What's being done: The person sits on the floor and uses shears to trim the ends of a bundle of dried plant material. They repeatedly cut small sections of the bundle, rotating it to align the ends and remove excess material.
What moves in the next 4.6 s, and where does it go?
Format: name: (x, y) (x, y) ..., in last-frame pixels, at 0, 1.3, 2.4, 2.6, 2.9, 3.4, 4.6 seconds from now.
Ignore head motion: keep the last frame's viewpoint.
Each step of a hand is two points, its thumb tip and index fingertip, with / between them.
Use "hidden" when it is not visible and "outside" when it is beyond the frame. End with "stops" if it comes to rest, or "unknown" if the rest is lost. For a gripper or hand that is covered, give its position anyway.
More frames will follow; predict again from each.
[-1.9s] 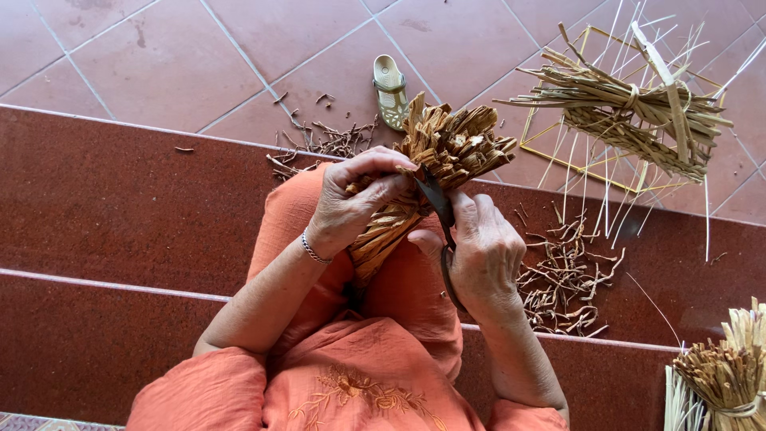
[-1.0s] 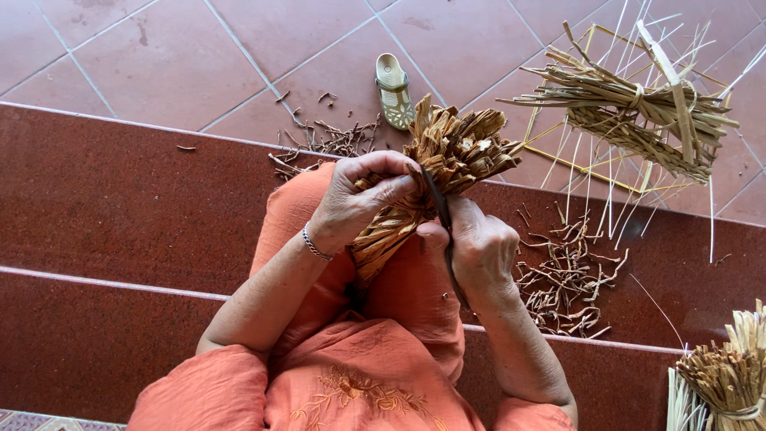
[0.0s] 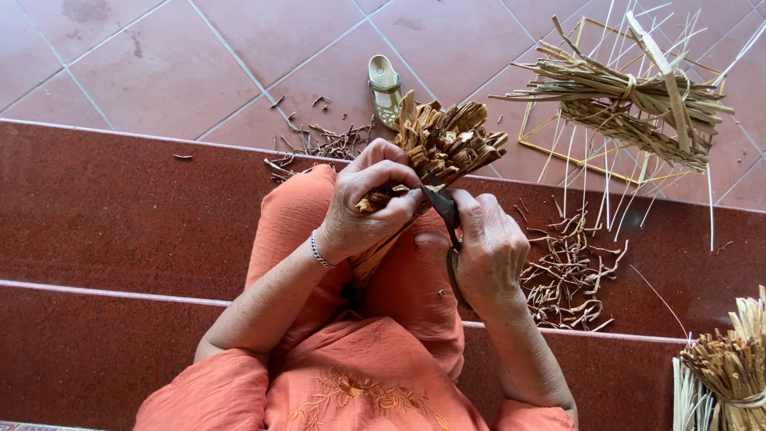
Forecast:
dark metal shears: (450, 225) (453, 220) (445, 216) (448, 216) (447, 216) (479, 237) (404, 295)
left hand: (413, 196)/(413, 185) (410, 162)/(401, 137) (408, 181)/(414, 169) (418, 186)/(424, 181) (418, 187)/(426, 181) (427, 178)/(426, 147) (404, 164)/(405, 150)
right hand: (416, 235)/(459, 192) (436, 221)/(445, 201) (429, 206)/(458, 187) (420, 216)/(460, 203) (429, 219)/(458, 210) (459, 235)/(463, 215) (384, 317)/(390, 279)

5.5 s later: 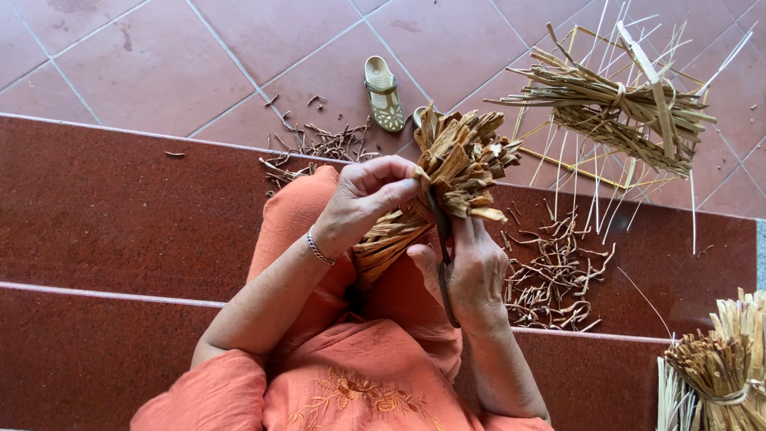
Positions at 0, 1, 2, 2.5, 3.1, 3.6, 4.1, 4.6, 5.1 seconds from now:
tied bundle of dried brown stalks: (437, 186) (457, 201) (441, 204) (436, 206) (434, 205) (435, 201) (432, 187) (407, 202) (409, 203)
dark metal shears: (443, 239) (490, 253) (504, 222) (469, 209) (462, 208) (459, 204) (512, 234) (461, 256) (473, 233)
left hand: (411, 186)/(422, 179) (447, 214)/(449, 201) (429, 182)/(431, 173) (424, 184)/(432, 177) (423, 182)/(430, 179) (419, 192)/(426, 186) (443, 246)/(387, 142) (388, 172)/(391, 155) (395, 186)/(368, 123)
right hand: (411, 244)/(447, 191) (489, 268)/(472, 246) (470, 225)/(502, 180) (434, 244)/(480, 173) (430, 232)/(472, 169) (439, 235)/(473, 171) (485, 238)/(515, 192) (444, 259)/(457, 211) (467, 236)/(463, 203)

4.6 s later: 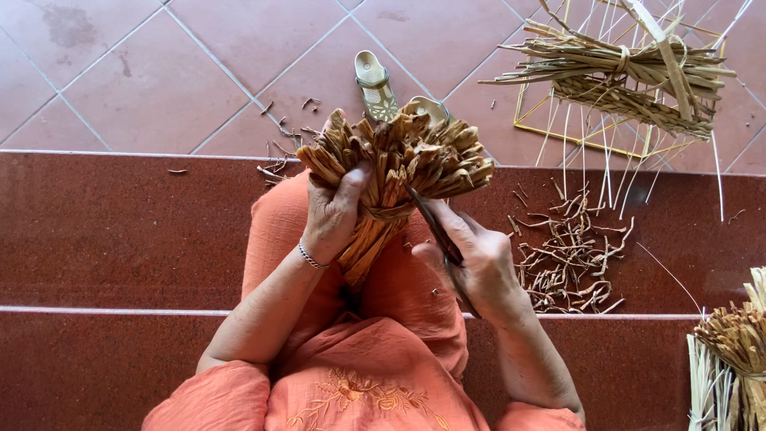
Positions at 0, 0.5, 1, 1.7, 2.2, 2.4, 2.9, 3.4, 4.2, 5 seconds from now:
tied bundle of dried brown stalks: (389, 192) (387, 192) (394, 185) (389, 189) (392, 180) (390, 192) (400, 159) (403, 168) (402, 170) (383, 160)
dark metal shears: (444, 242) (458, 217) (456, 221) (450, 223) (462, 201) (474, 218) (477, 234) (436, 231) (430, 230) (444, 217)
left hand: (365, 163)/(368, 145) (369, 176)/(338, 115) (387, 171)/(334, 101) (375, 173)/(353, 122) (394, 192)/(363, 130) (352, 210)/(269, 169) (414, 197)/(417, 186) (395, 187)/(390, 163) (395, 185)/(396, 171) (390, 200)/(403, 182)
right hand: (426, 246)/(437, 195) (449, 221)/(447, 187) (452, 223)/(435, 200) (448, 231)/(431, 216) (440, 178)/(451, 159) (450, 189)/(459, 180) (441, 226)/(458, 205) (419, 224)/(448, 196) (406, 230)/(437, 213) (450, 211)/(426, 225)

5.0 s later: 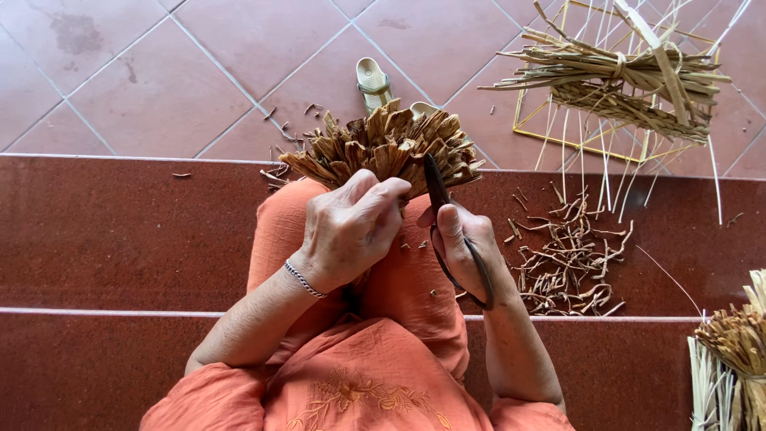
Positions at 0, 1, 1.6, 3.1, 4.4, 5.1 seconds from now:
dark metal shears: (444, 218) (447, 223) (425, 220) (448, 218) (433, 224) (447, 228)
left hand: (392, 200)/(404, 182) (395, 188)/(398, 149) (388, 179)/(375, 150) (401, 195)/(397, 171) (415, 186)/(416, 172) (412, 207)/(416, 196)
right hand: (450, 211)/(427, 226) (442, 232)/(427, 209) (393, 231)/(434, 194) (446, 224)/(437, 218) (409, 219)/(441, 198) (435, 227)/(434, 216)

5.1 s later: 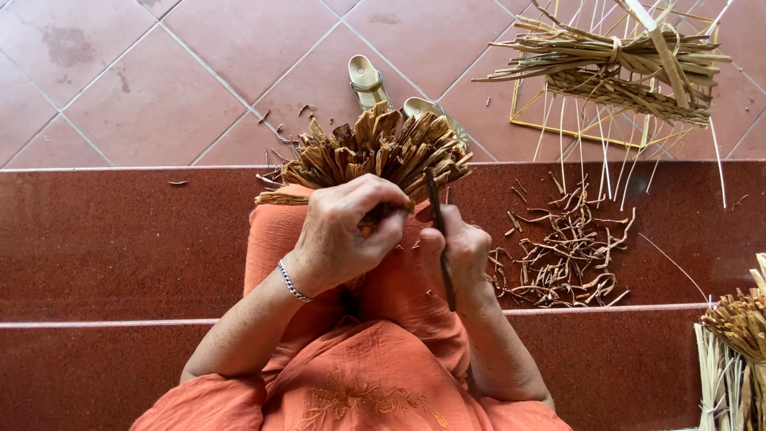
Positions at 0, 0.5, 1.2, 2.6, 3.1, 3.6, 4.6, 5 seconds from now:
tied bundle of dried brown stalks: (377, 162) (374, 184) (370, 188) hidden hidden (291, 66) (271, 106) (282, 119)
dark metal shears: (439, 227) (454, 223) (409, 263) (509, 318) (502, 314) (520, 329) (472, 220) (450, 234)
left hand: (400, 209)/(403, 198) (331, 187)/(330, 176) (376, 246)/(364, 180) unknown
right hand: (426, 228)/(426, 215) (445, 220)/(446, 222) (390, 262)/(397, 244) (492, 322)/(514, 308) (481, 321)/(504, 307) (500, 309)/(527, 301) (467, 217)/(461, 203) (443, 231)/(443, 206)

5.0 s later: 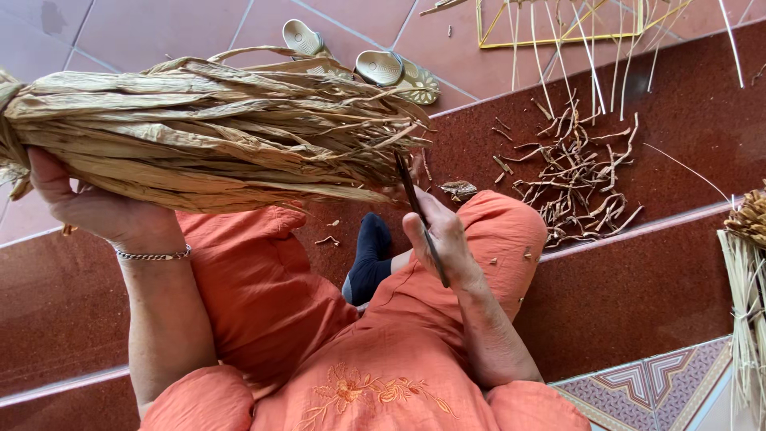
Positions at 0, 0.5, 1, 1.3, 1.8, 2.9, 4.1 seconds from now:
tied bundle of dried brown stalks: (197, 134) (187, 143) (184, 145) (188, 146) (184, 151) (178, 159) (179, 149)
dark metal shears: (419, 213) (410, 208) (412, 220) (410, 220) (404, 217) (418, 202) (435, 206)
left hand: (22, 148)/(46, 109) (9, 154)/(37, 115) (24, 162)/(37, 119) (18, 151)/(36, 112) (11, 151)/(33, 113) outside/(12, 114) outside/(9, 127)
right hand: (406, 216)/(407, 181) (385, 213)/(404, 179) (403, 228)/(398, 195) (409, 234)/(399, 200) (398, 224)/(394, 192) (434, 200)/(397, 196) (439, 214)/(415, 186)

